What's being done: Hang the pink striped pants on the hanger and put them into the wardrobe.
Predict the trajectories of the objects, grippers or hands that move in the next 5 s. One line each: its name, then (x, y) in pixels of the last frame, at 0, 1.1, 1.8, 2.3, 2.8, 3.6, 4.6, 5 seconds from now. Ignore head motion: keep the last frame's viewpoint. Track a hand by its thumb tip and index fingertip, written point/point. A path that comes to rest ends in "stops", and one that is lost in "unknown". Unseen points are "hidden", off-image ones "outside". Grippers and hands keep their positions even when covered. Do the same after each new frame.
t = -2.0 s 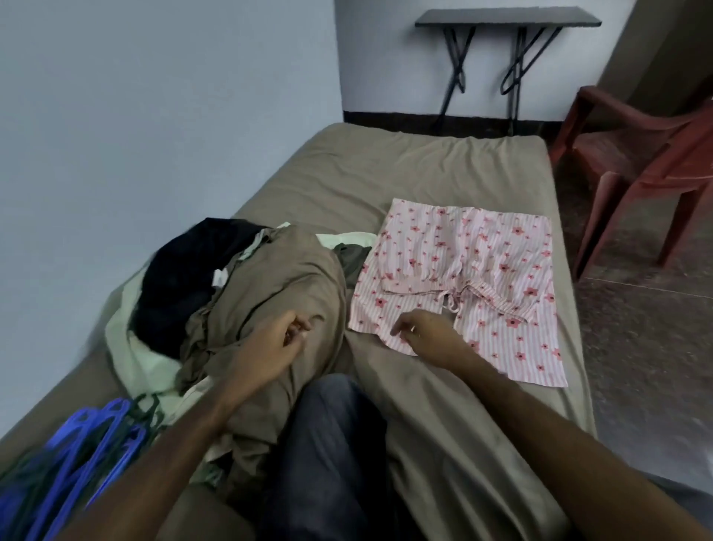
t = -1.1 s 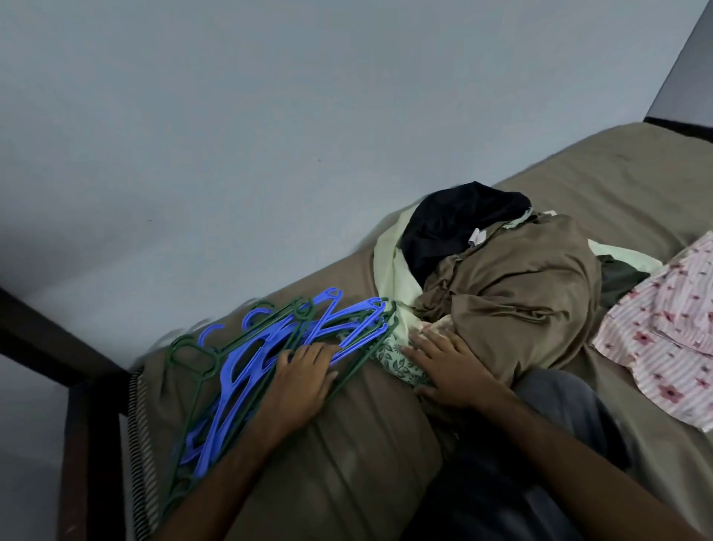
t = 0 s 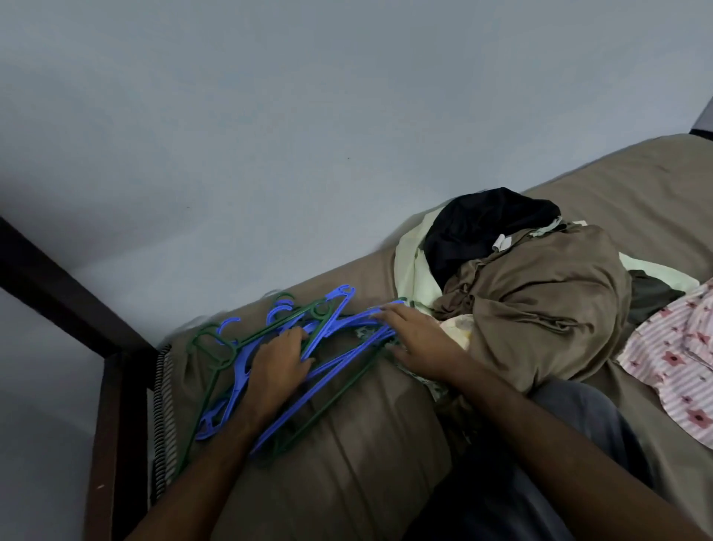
pink striped floral pants: (680, 357) (680, 357) (680, 357) (680, 357) (680, 357) outside outside outside
green plastic hanger: (245, 357) (283, 345) (546, 196) outside outside outside outside outside
bunch of blue and green hangers: (295, 363) (299, 369) (347, 324) (347, 324) hidden hidden hidden hidden
left hand: (315, 358)/(305, 339) (269, 345)/(258, 325) (458, 198)/(474, 185) outside outside outside outside outside
right hand: (390, 349)/(376, 317) (364, 325)/(364, 324) (605, 232)/(625, 207) outside outside outside outside outside

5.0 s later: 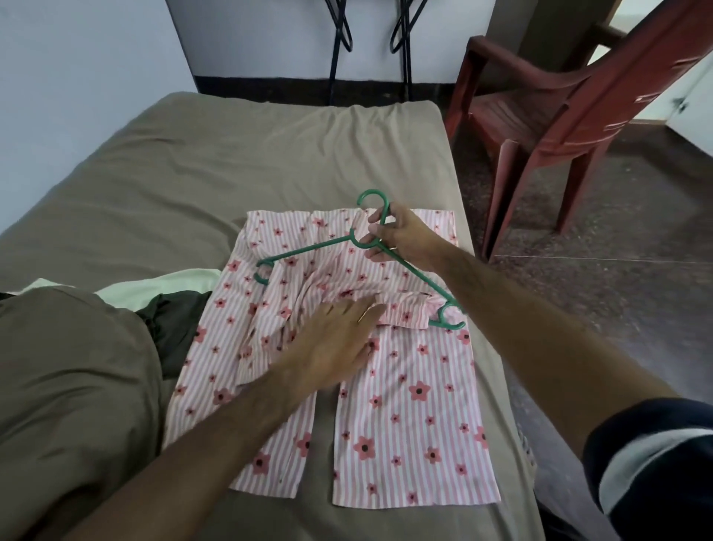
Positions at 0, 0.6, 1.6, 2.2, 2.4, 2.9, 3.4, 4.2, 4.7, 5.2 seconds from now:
pink striped floral pants: (345, 323) (346, 328) (341, 326) (330, 312) (329, 317) (338, 332) (346, 353) (340, 318) (341, 294) (295, 100)
green plastic hanger: (362, 268) (367, 264) (339, 218) (333, 214) (338, 227) (338, 227) (338, 227) (352, 202) (341, 141) outside
left hand: (365, 346)/(377, 309) (392, 318)/(392, 305) (255, 313)/(253, 288) (262, 318)/(248, 296) (261, 364)/(263, 335) (214, 361)/(244, 356) (338, 375)/(357, 338) (369, 377)/(399, 356) (355, 352)/(387, 326) unknown
right hand: (371, 228)/(374, 223) (380, 238)/(383, 233) (355, 201)/(353, 204) (364, 208)/(374, 191) (370, 339)/(369, 307) (455, 366)/(424, 353) (403, 280)/(404, 284) (358, 180)/(365, 186) (351, 110)/(365, 120) unknown

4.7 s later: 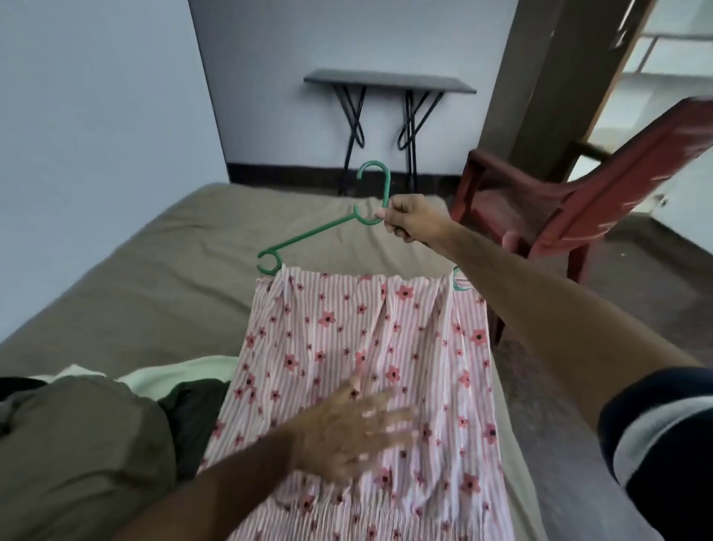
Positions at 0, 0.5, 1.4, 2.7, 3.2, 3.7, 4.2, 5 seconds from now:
pink striped floral pants: (362, 385) (369, 261) outside outside outside outside outside outside
green plastic hanger: (368, 240) outside outside outside outside outside outside outside
left hand: (377, 454)/(411, 425) outside outside outside outside outside outside outside
right hand: (378, 215)/(390, 224) outside outside outside outside outside outside outside

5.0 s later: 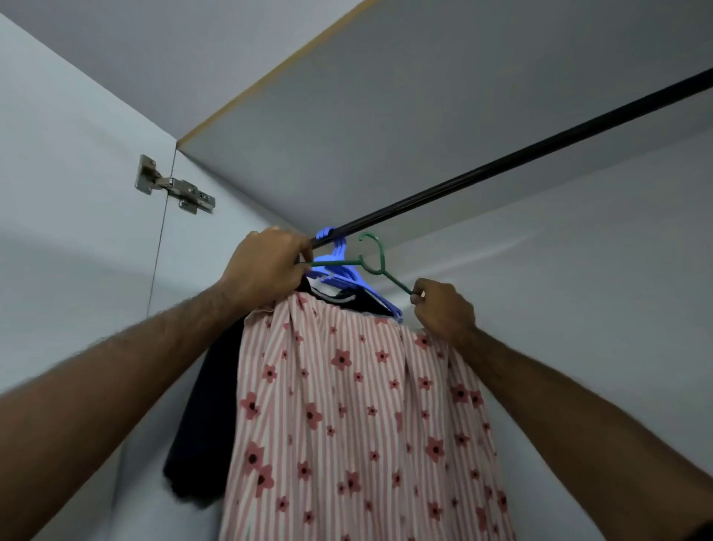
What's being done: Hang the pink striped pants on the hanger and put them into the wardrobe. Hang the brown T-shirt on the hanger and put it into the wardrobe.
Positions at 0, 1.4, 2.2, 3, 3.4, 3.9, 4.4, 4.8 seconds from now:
pink striped floral pants: (362, 424) (361, 424) outside hidden hidden hidden hidden hidden
green plastic hanger: (365, 284) (351, 269) hidden hidden hidden hidden hidden hidden
left hand: (310, 265)/(309, 262) (311, 297)/(303, 262) unknown
right hand: (418, 299)/(414, 300) (365, 297)/(374, 273) unknown

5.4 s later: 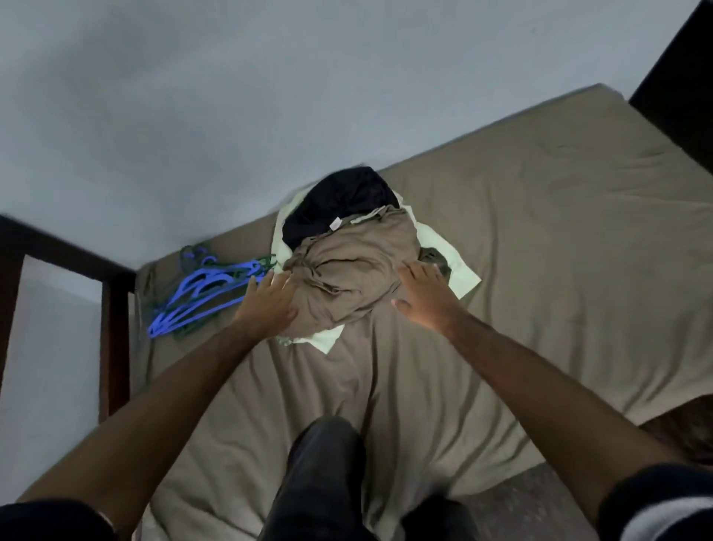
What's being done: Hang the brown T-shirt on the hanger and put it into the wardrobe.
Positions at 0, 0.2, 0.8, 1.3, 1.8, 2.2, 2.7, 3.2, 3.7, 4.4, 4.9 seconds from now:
brown T-shirt with orange print: (348, 268) (347, 271) (348, 279) (380, 285) (447, 385) (442, 388) (451, 385) (419, 396) (439, 466) (389, 428) (333, 354)
left hand: (288, 315)/(286, 289) (303, 278)/(298, 267) (342, 256)/(338, 239) (326, 262)/(328, 261) (356, 376)/(366, 372) (382, 364)/(396, 363) (401, 353)/(429, 361) (401, 382)/(425, 379) (397, 422)/(393, 428) (283, 241)/(281, 257) (155, 215)/(164, 180)
right hand: (394, 301)/(397, 268) (389, 280)/(395, 263) (368, 257)/(376, 258) (411, 295)/(415, 304) (470, 434)/(452, 413) (398, 409)/(398, 406) (392, 370)/(401, 369) (418, 414)/(407, 412) (405, 500)/(382, 496) outside outside

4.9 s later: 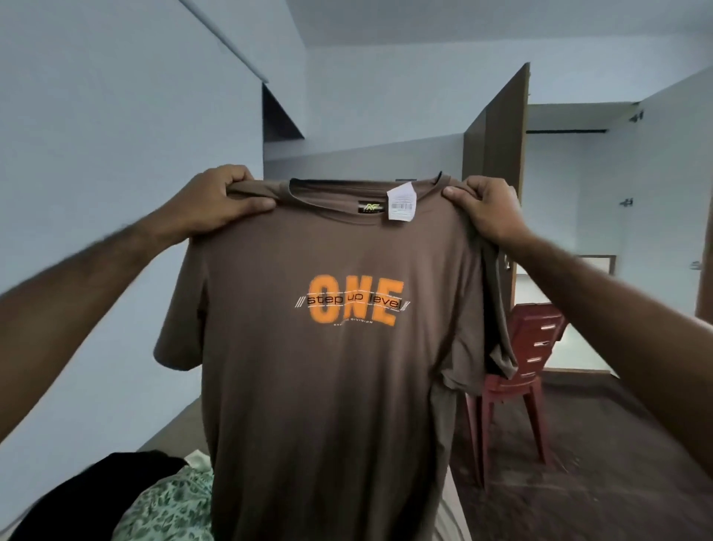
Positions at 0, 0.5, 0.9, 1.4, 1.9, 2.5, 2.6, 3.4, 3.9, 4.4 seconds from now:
brown T-shirt with orange print: (334, 357) (319, 383) (333, 445) (331, 516) (349, 520) (338, 538) (338, 539) outside (348, 534) (346, 533)
left hand: (273, 201)/(255, 202) (244, 229)/(236, 239) (294, 335)/(286, 339) (294, 424)/(294, 415) (356, 478)/(349, 465) outside outside outside outside outside
right hand: (446, 191)/(478, 212) (409, 223)/(420, 244) (388, 337)/(399, 347) (382, 415)/(391, 422) (451, 449)/(456, 435) outside outside outside outside outside

